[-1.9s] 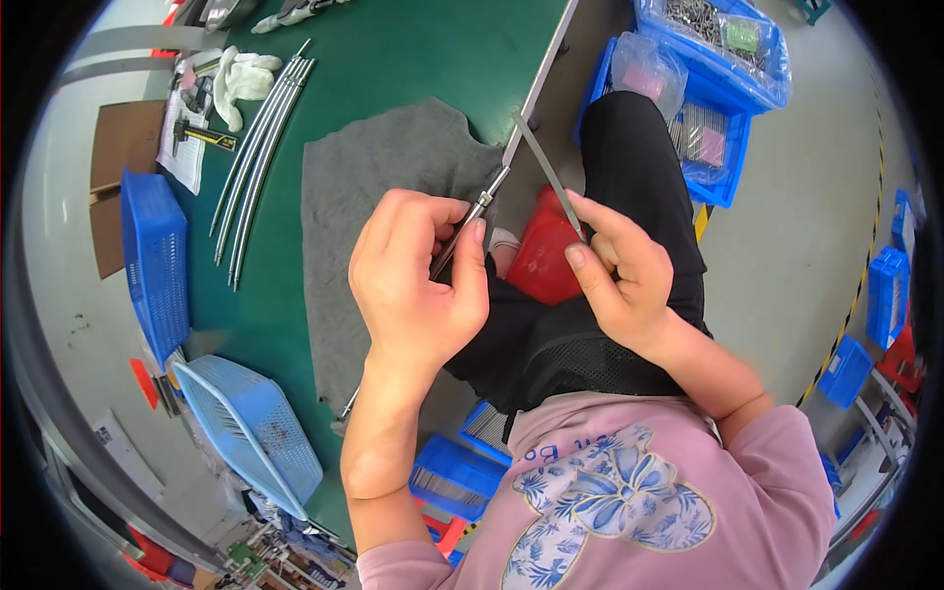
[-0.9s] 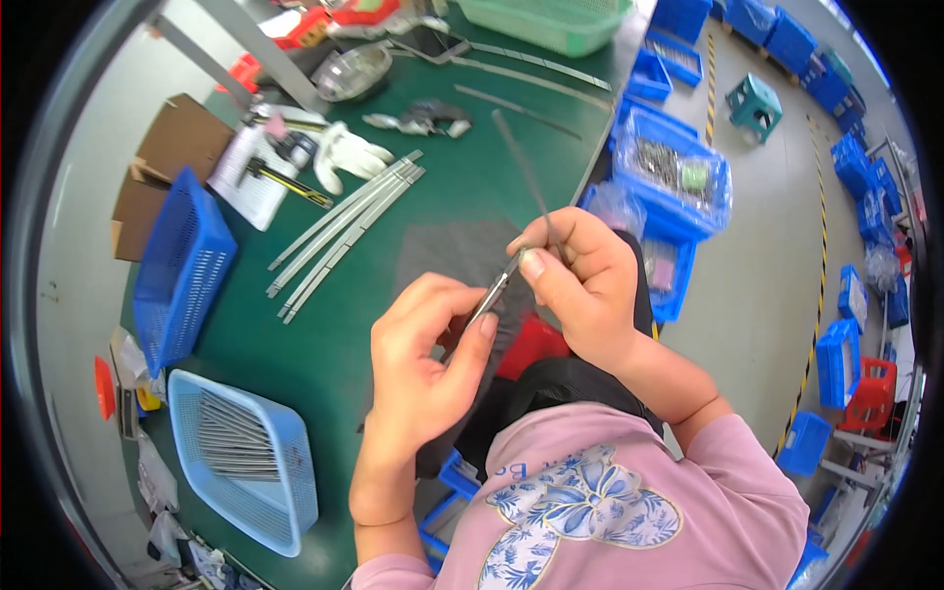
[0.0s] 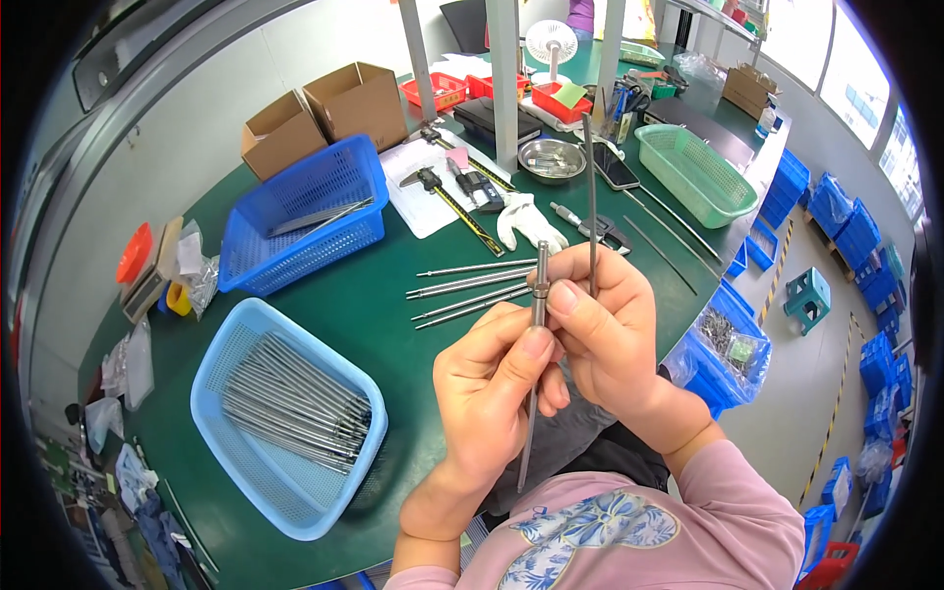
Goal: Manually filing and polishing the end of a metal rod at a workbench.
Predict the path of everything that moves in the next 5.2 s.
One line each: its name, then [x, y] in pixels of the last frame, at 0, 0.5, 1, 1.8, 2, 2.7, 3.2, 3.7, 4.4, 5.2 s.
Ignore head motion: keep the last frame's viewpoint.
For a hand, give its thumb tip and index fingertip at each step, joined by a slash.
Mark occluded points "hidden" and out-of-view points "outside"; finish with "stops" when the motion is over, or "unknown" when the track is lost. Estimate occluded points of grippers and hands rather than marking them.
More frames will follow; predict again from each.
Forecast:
long steel rod with collar: [535, 361] [536, 354] [480, 363] [528, 444] [528, 440] [555, 416] [565, 417] [567, 417] [566, 420] [562, 426]
thin flat metal file: [592, 202] [590, 201] [621, 325] [632, 412] [631, 412] [635, 359] [638, 359] [617, 396] [620, 383] [629, 384]
left hand: [534, 333]/[563, 317] [529, 321]/[561, 321] [400, 295]/[428, 275] [406, 404]/[424, 406] [408, 408]/[428, 406] [605, 401]/[611, 384] [607, 402]/[612, 396] [611, 400]/[613, 393] [614, 403]/[616, 398] [619, 402]/[617, 403]
right hand: [554, 285]/[535, 274] [555, 278]/[533, 270] [567, 370]/[558, 368] [618, 444]/[607, 450] [616, 442]/[606, 450] [619, 376]/[617, 396] [635, 381]/[629, 400] [627, 420]/[611, 426] [626, 407]/[615, 421] [633, 411]/[624, 430]

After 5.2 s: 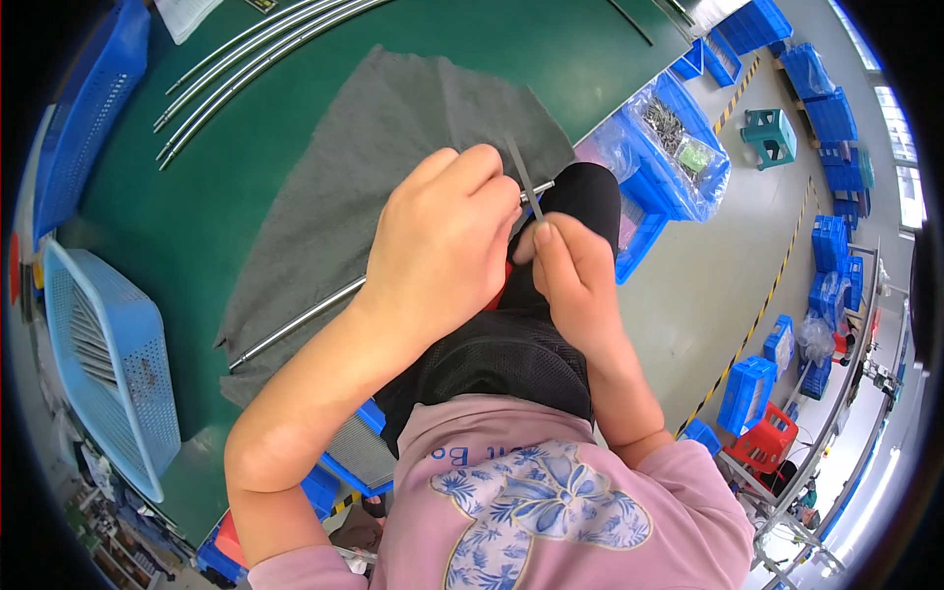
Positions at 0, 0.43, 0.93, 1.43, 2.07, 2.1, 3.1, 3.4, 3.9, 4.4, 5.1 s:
thin flat metal file: [527, 181] [527, 203] [511, 184] [508, 198] [486, 199] [487, 199] [479, 213] [535, 209] [495, 210] [503, 208] [528, 216]
left hand: [503, 215]/[496, 219] [499, 213]/[499, 210] [493, 215]/[491, 215] [486, 213]/[488, 212] [475, 211]/[478, 209] [474, 211]/[478, 208] [473, 214]/[474, 214] [469, 213]/[472, 211] [469, 218]/[471, 214] [481, 212]/[482, 211] [498, 221]/[503, 220]
right hand: [535, 229]/[523, 259] [538, 242]/[524, 272] [531, 238]/[520, 270] [537, 239]/[521, 274] [506, 246]/[502, 267] [501, 242]/[499, 263] [493, 243]/[491, 255] [539, 242]/[517, 266] [512, 254]/[506, 278] [521, 268]/[517, 228] [548, 282]/[533, 241]

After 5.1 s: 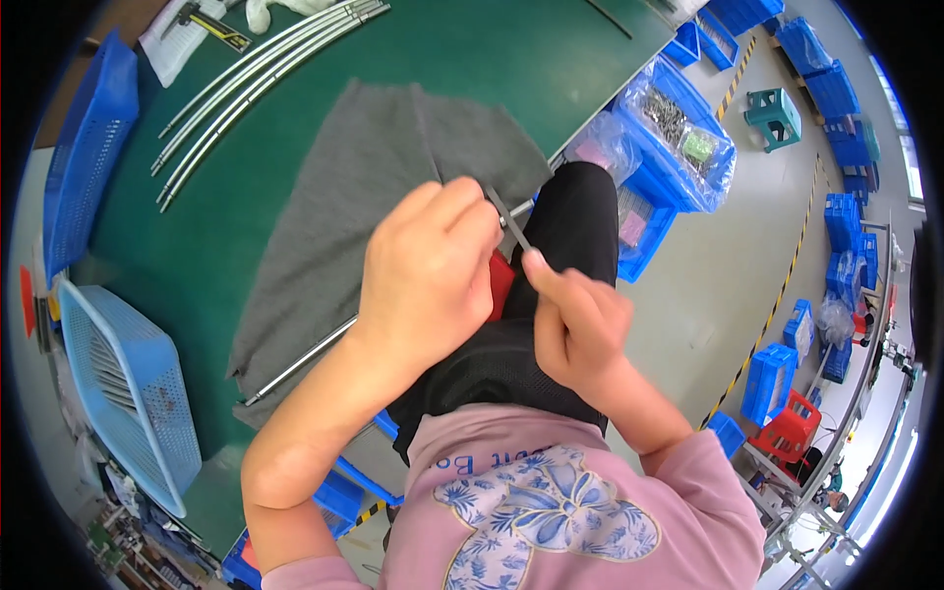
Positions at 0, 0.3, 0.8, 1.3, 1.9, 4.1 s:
thin flat metal file: [515, 229] [509, 229] [507, 243] [480, 218] [493, 248] [519, 256]
left hand: [482, 238]/[484, 238] [474, 244]/[476, 245] [469, 242]/[470, 247] [462, 241]/[463, 237] [458, 244]/[459, 240] unknown
right hand: [542, 293]/[521, 255] [538, 290]/[519, 248] [536, 306]/[515, 264] [526, 276]/[504, 248] [529, 300]/[507, 262] [538, 304]/[535, 273]

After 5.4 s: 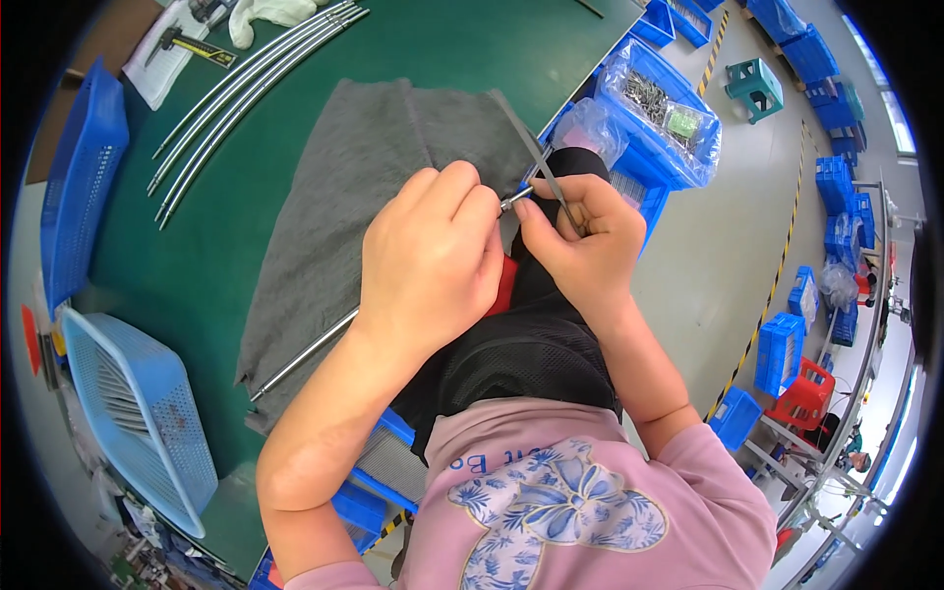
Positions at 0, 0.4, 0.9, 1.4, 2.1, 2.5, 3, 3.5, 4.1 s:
long steel rod with collar: [394, 283] [396, 283] [392, 283] [416, 293] [392, 273] [391, 270] [391, 266] [399, 275] [405, 277]
thin flat metal file: [541, 162] [541, 160] [548, 165] [538, 175] [532, 195] [504, 212] [486, 208] [475, 193] [500, 209]
left hand: [483, 226]/[478, 226] [490, 224]/[482, 228] [480, 224]/[473, 225] [493, 248]/[491, 241] [466, 227]/[470, 213] [460, 218]/[470, 201] [460, 217]/[464, 206] [471, 221]/[470, 220] [474, 223]/[474, 223]
right hand: [517, 206]/[536, 193] [522, 203]/[540, 194] [519, 217]/[525, 193] [522, 232]/[515, 219] [549, 237]/[534, 230] [524, 258]/[517, 215] [520, 267]/[504, 221] [538, 263]/[501, 211] [553, 282]/[521, 223]

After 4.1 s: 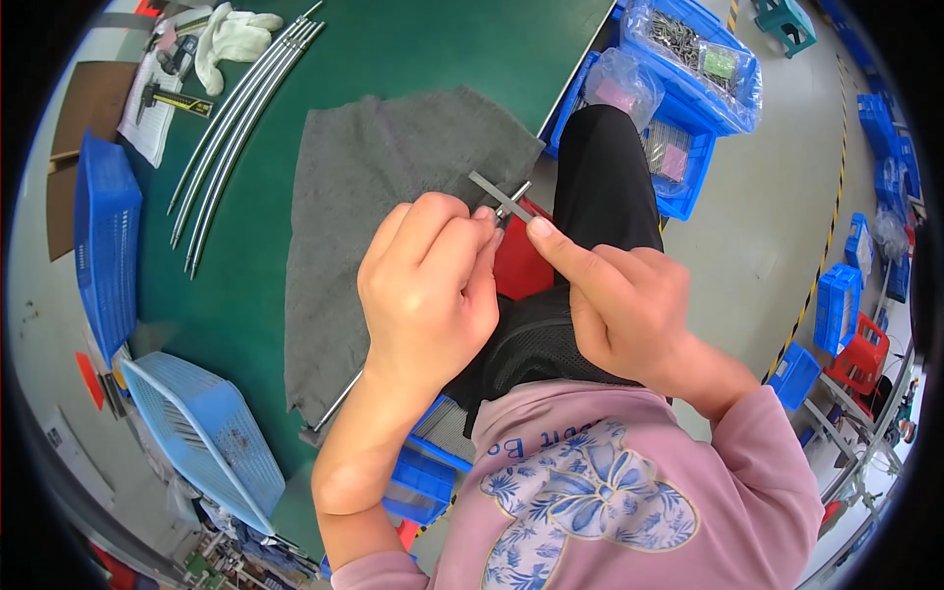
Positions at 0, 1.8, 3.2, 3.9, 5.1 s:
long steel rod with collar: [420, 299] [419, 302] [404, 307] [402, 334] [418, 318]
thin flat metal file: [515, 208] [479, 202] [479, 182] [505, 233] [527, 237]
right hand: [584, 277]/[536, 225] [544, 279]/[501, 225] [532, 245]/[499, 209] [542, 274]/[513, 233] [577, 281]/[533, 244]

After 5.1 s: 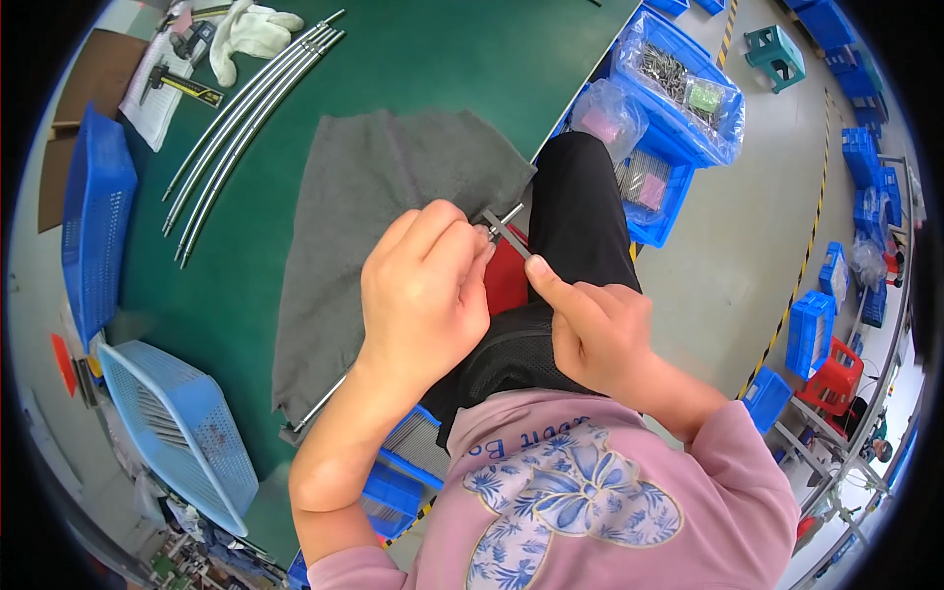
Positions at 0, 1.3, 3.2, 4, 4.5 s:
long steel rod with collar: [407, 313] [400, 295] stops
thin flat metal file: [515, 243] [489, 186] [515, 243] [525, 263] [526, 257]
left hand: [476, 247]/[473, 247] [479, 217]/[467, 226] [459, 240]/[452, 242] stops
right hand: [558, 288]/[520, 249] [543, 245]/[509, 211] [543, 279]/[526, 249] [550, 294]/[536, 268] [550, 291]/[538, 263]

